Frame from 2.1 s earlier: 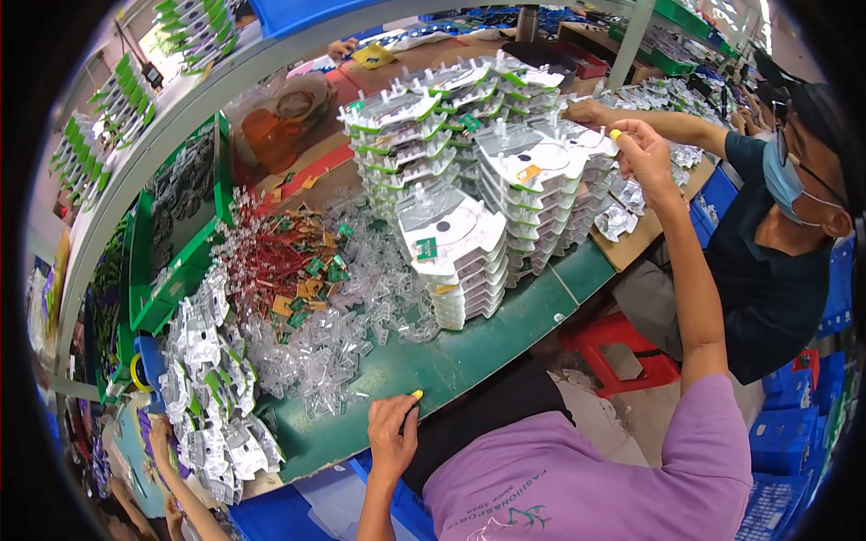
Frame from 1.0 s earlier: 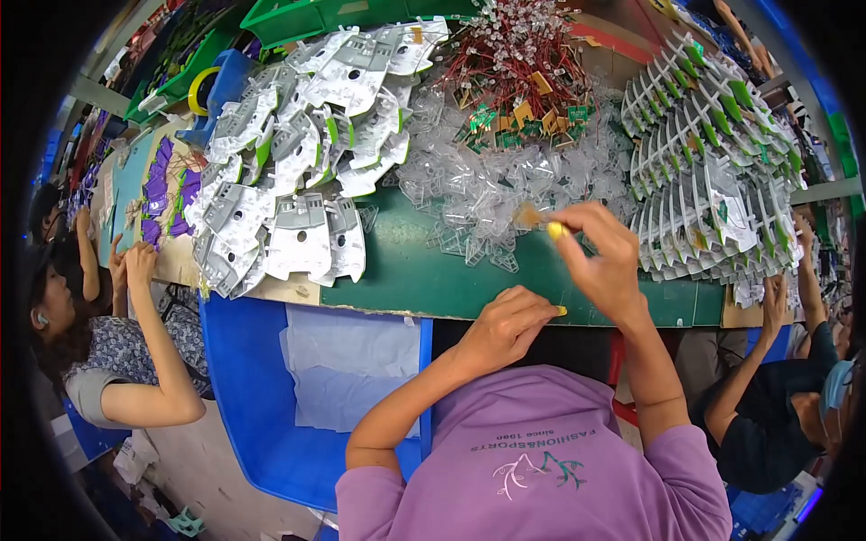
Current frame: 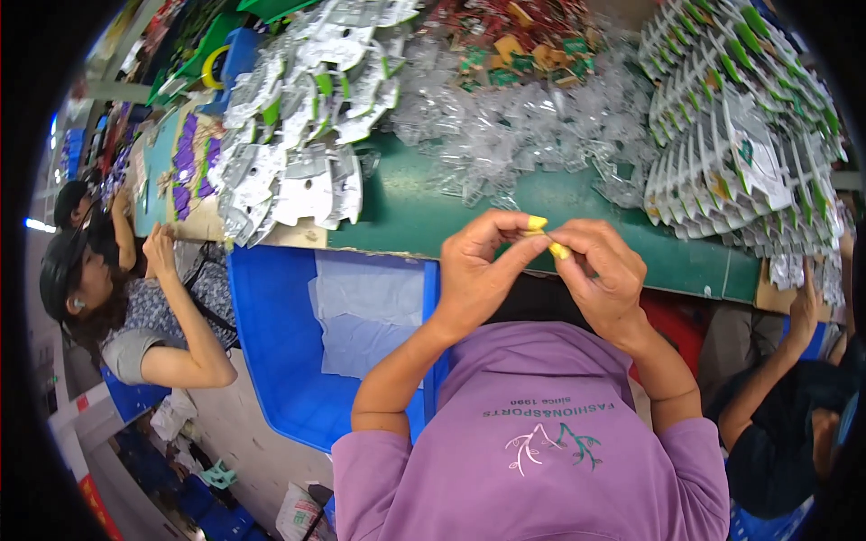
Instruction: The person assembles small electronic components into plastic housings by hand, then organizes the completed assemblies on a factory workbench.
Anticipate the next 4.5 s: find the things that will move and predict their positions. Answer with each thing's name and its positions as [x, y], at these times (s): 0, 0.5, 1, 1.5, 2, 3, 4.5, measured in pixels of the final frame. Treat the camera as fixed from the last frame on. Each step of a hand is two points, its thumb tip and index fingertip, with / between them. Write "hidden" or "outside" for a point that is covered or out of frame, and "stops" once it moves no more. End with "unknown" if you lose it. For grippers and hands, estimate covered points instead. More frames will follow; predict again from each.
white and grey plastic housing: [303, 187] [303, 187] [299, 182] [516, 254] [516, 264] [534, 268] [550, 275]
small circuit board with LED wire: [551, 238] [505, 262] [549, 249] hidden hidden hidden [539, 289]
small clear plastic insert: hidden hidden hidden hidden [484, 182] [522, 238] hidden
left hand: [538, 242]/[536, 225] [492, 270]/[501, 246] [313, 212]/[308, 199] [514, 298]/[521, 279] [483, 202]/[478, 177] [513, 272]/[527, 252] [506, 270]/[536, 242]
right hand: [559, 252]/[557, 236] [518, 270]/[509, 263] [560, 257]/[557, 250] [545, 263]/[548, 253] [551, 274]/[536, 254] [557, 262]/[552, 253] [579, 291]/[582, 275]

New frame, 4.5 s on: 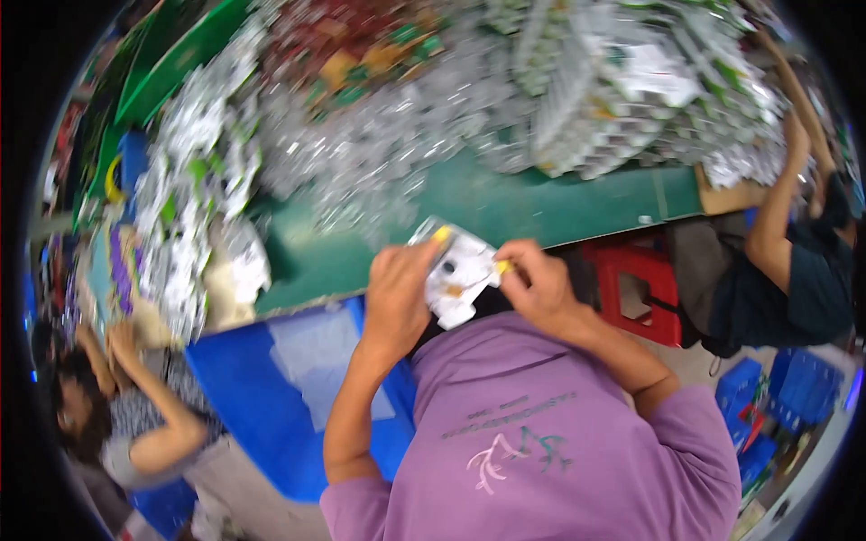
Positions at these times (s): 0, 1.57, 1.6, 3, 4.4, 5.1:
white and grey plastic housing: [457, 270] [675, 203] stops
white and grey plastic housing: [244, 260] [244, 260] [244, 260] [244, 260] [328, 289] [338, 296]
small circuit board with LED wire: hidden [343, 143] [353, 189] [409, 272] [415, 212] [437, 228]
left hand: [421, 279]/[436, 241] [435, 273]/[434, 258] [434, 269]/[434, 254] [397, 287]/[404, 259] [299, 291]/[299, 269] [326, 305]/[319, 282]
right hand: [505, 272]/[501, 255] [477, 125]/[474, 74] [473, 131]/[468, 77] [418, 286]/[407, 282] [378, 263]/[365, 258] [391, 270]/[374, 266]

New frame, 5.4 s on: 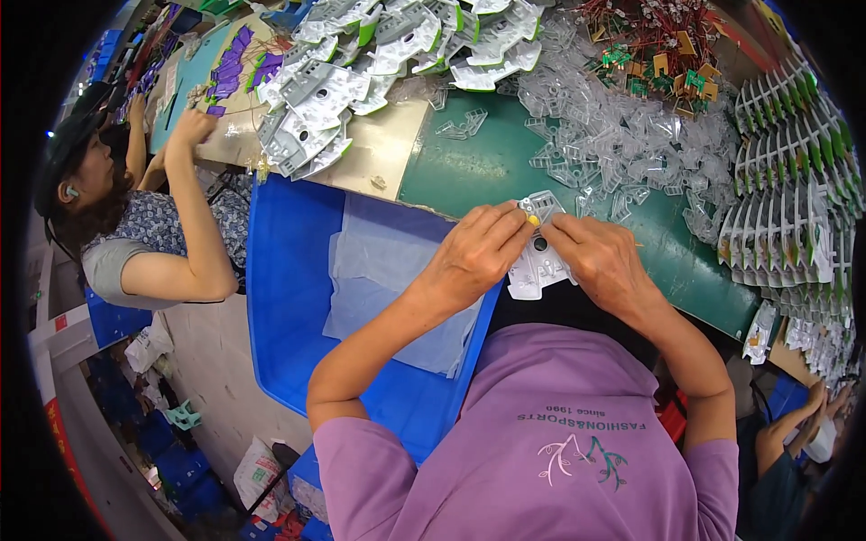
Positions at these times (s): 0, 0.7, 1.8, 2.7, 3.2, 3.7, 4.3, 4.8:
white and grey plastic housing: [539, 248] [541, 248] [554, 244] [745, 326] [762, 334] stops
small circuit board with LED wire: [636, 245] [556, 231] [540, 269] hidden hidden hidden hidden hidden
small circuit board with LED wire: hidden hidden hidden hidden hidden [715, 36] [669, 205] [663, 223]
left hand: [512, 244]/[532, 223] [528, 239]/[531, 194] [531, 240]/[555, 195] [689, 413]/[737, 370] outside outside/[77, 402] [641, 193]/[645, 160] [652, 224]/[651, 205]
right hand: [569, 248]/[552, 233] [574, 255]/[571, 237] [605, 270]/[607, 247] [754, 363]/[761, 359] [693, 272]/[707, 256] [719, 45]/[710, 52] [698, 205]/[701, 178] [670, 239]/[673, 224]

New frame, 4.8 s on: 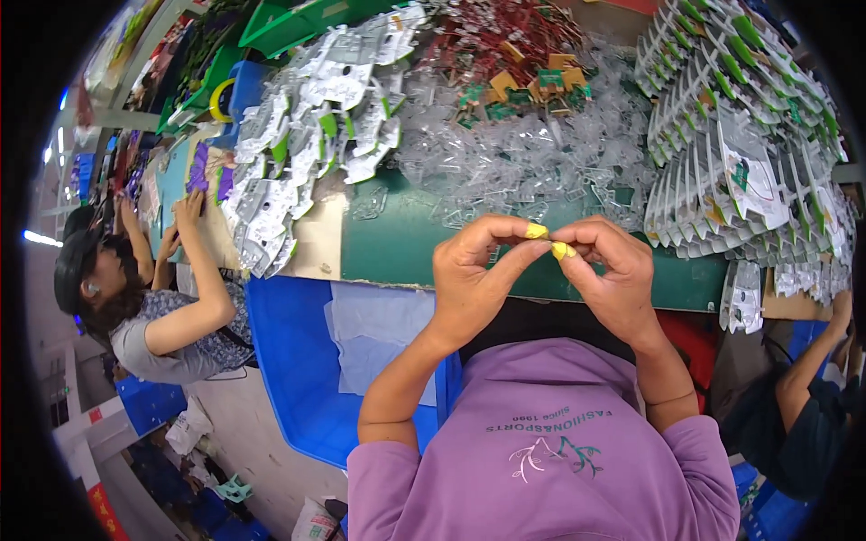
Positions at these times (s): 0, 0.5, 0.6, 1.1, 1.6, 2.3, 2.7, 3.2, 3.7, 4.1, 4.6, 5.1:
white and grey plastic housing: [277, 203] [277, 203] [277, 203] [265, 194] [378, 244] [497, 282] [498, 292] [511, 293] [513, 293] stops
small circuit board with LED wire: [551, 241] [508, 278] [485, 272] [500, 418] [621, 382] [591, 260] [589, 267] [610, 278] [607, 268] [611, 266] [611, 268] hidden
small clear plastic insert: [368, 202] [368, 202] [368, 202] [368, 202] [368, 202] [368, 202] [378, 198] [415, 242] [498, 266] [502, 263] [500, 261] hidden
left hand: [538, 246]/[532, 228] [494, 287]/[503, 260] [466, 280]/[469, 247] [295, 212]/[292, 196] [396, 283]/[398, 270] [517, 322]/[505, 300] [385, 213]/[378, 195] [418, 255]/[418, 239] [495, 295]/[504, 278] [505, 292]/[507, 274] [505, 288]/[505, 274] [505, 280]/[499, 239]
right hand: [566, 252]/[561, 238] [509, 281]/[504, 275] [491, 282]/[488, 275] outside [607, 390]/[603, 380] [525, 293]/[514, 277] [534, 297]/[513, 276] [543, 296]/[528, 276] [541, 294]/[528, 278] [541, 281]/[536, 273] [541, 280]/[545, 278] [546, 292]/[545, 275]

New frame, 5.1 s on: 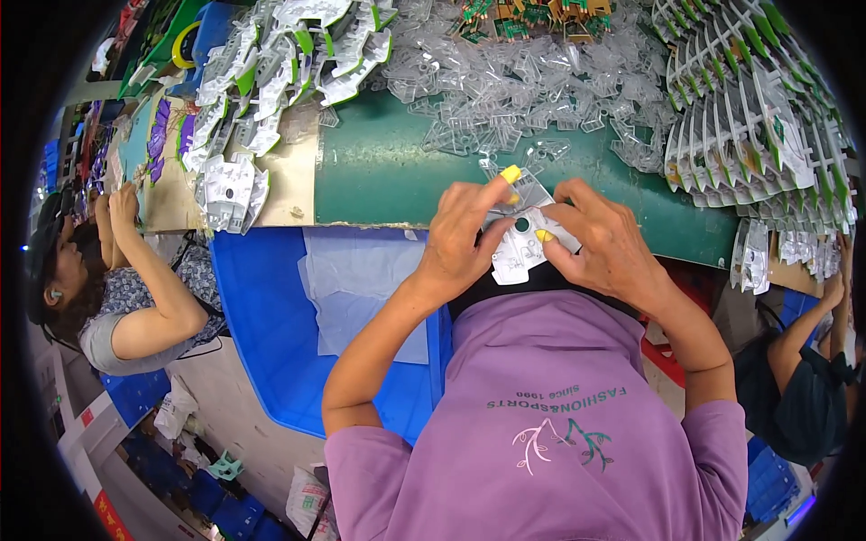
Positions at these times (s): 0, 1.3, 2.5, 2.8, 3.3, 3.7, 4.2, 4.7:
white and grey plastic housing: [524, 227] [580, 249] [760, 261] stops
small circuit board with LED wire: hidden [574, 267] [763, 271] stops
left hand: [506, 220]/[503, 170] [489, 211]/[502, 171] [500, 193]/[497, 176] [500, 199]/[498, 181] [501, 192]/[501, 175] stops
right hand: [556, 234]/[554, 214] [635, 281]/[644, 267] unknown

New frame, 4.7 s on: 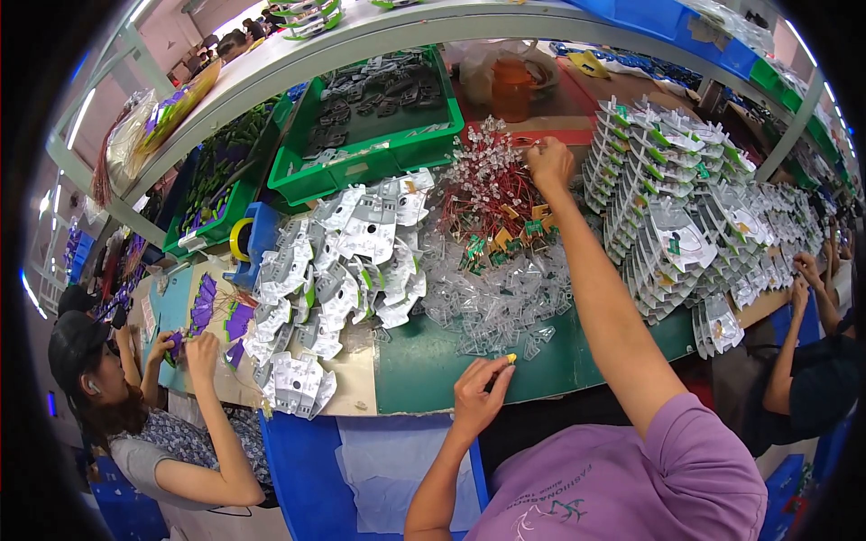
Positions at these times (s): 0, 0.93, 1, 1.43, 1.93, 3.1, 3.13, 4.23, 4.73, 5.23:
white and grey plastic housing: [295, 384] [295, 384] [295, 384] [295, 384] [295, 384] [505, 396] [513, 398] [536, 394] stops
small circuit board with LED wire: [525, 146] [548, 360] [548, 361] [524, 360] [513, 384] [547, 359] [543, 364] [596, 355] [584, 353] [571, 381]
small clear plastic insert: hidden hidden hidden hidden hidden hidden hidden [482, 357] [524, 377] [528, 374]
left hand: [510, 369]/[507, 360] [509, 372]/[508, 358] [512, 372]/[511, 362] [515, 370]/[512, 360] [510, 389]/[509, 378] [502, 441]/[505, 431] [507, 443]/[510, 433] [481, 382]/[484, 364] [521, 404]/[527, 385] [526, 395]/[521, 363]
right hand: [533, 152]/[535, 147] [579, 357]/[571, 346] [578, 359]/[570, 344] [529, 370]/[521, 363] [524, 386]/[513, 382] [564, 363]/[557, 355] [559, 370]/[553, 362] [557, 392]/[544, 382] [555, 389]/[546, 381] [560, 401]/[554, 381]

